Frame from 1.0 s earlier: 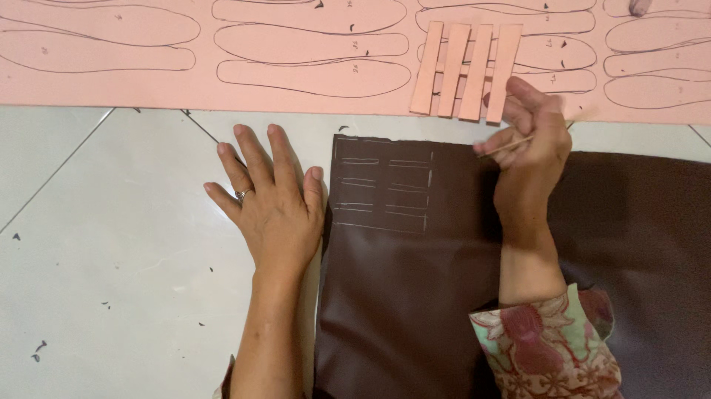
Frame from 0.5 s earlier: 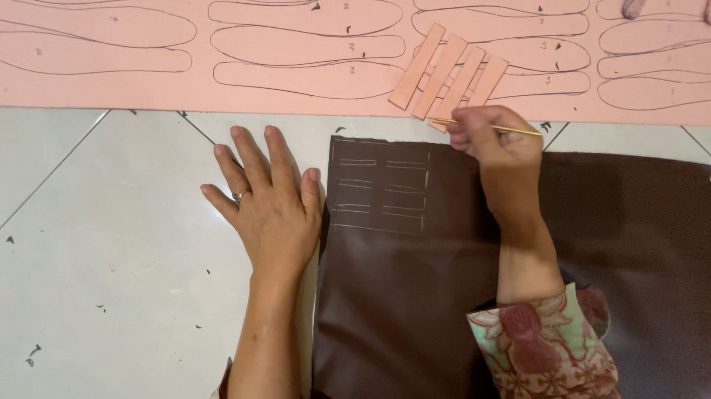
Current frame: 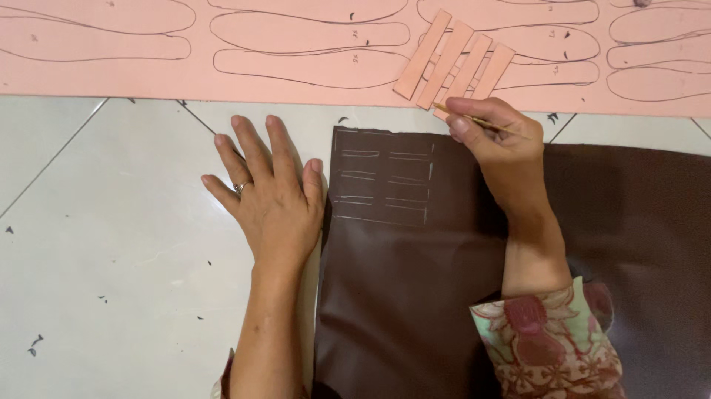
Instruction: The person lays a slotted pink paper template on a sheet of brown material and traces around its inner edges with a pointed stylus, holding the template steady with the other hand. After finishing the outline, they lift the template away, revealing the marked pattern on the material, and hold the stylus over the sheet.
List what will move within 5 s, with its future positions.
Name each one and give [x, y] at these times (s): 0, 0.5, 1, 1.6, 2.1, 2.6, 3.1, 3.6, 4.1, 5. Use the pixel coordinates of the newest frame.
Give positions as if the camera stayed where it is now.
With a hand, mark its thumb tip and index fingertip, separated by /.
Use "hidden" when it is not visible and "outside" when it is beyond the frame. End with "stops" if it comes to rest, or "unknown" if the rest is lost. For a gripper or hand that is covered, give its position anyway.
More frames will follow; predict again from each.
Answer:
thin gold stylus: [480, 121] [489, 123] [485, 126] [482, 130] [484, 126] [484, 125] [450, 135] [440, 140] [477, 121] [498, 111]
right hand: [461, 120]/[454, 106] [457, 131]/[460, 121] [458, 135]/[456, 133] [459, 144]/[451, 142] [459, 135]/[453, 135] [458, 129]/[454, 129] [427, 137]/[420, 124] [417, 144]/[409, 133] [452, 121]/[445, 109] [482, 106]/[472, 97]

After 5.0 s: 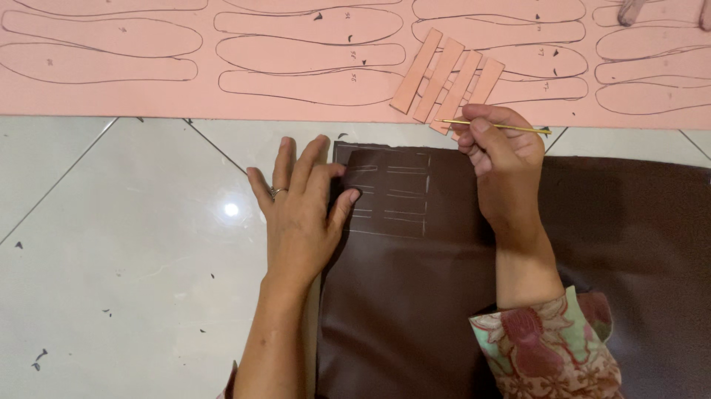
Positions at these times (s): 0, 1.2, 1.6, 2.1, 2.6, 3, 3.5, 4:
thin gold stylus: [493, 126] [498, 126] [498, 126] [498, 125] [499, 125] [498, 125] [499, 125] [531, 120]
left hand: [357, 191]/[340, 174] [379, 224]/[373, 218] [346, 188]/[336, 153] [340, 189]/[332, 151] [334, 183]/[327, 147] [343, 190]/[335, 153] [336, 182]/[332, 150] [331, 182]/[331, 151]
right hand: [478, 121]/[468, 112] [484, 122]/[474, 110] [485, 120]/[475, 110] [485, 121]/[475, 111] [485, 121]/[475, 111] [484, 120]/[474, 110] [485, 122]/[476, 110] [526, 105]/[502, 97]

